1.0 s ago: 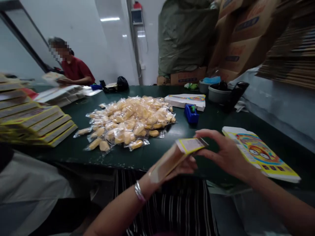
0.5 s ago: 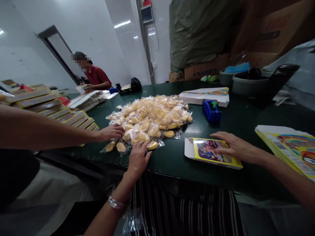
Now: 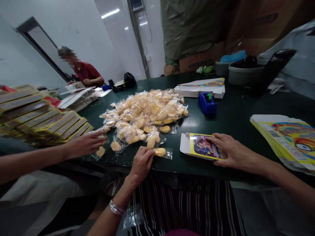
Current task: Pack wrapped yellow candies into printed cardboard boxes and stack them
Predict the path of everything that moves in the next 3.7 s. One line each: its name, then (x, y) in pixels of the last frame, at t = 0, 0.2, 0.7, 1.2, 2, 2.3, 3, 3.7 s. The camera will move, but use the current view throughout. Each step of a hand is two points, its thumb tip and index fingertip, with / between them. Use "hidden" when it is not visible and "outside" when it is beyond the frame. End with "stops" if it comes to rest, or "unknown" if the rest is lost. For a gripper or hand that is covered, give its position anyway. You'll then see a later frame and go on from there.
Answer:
wrapped yellow candy: (160, 152) (165, 153) (186, 141) hidden hidden hidden hidden hidden
wrapped yellow candy: (152, 140) (155, 141) (175, 133) (188, 137) hidden hidden hidden hidden
wrapped yellow candy: hidden hidden (159, 134) (159, 134) (160, 136) (170, 139) (178, 147) hidden
wrapped yellow candy: (165, 129) (165, 129) (165, 129) (165, 129) (165, 129) (165, 129) (176, 140) hidden
left hand: (153, 153)/(157, 155) (158, 153)/(160, 154) (173, 141)/(176, 145) (187, 145)/(188, 149) (159, 136)/(166, 132) (166, 138)/(168, 140) (176, 143)/(175, 148) (190, 142)/(191, 141)

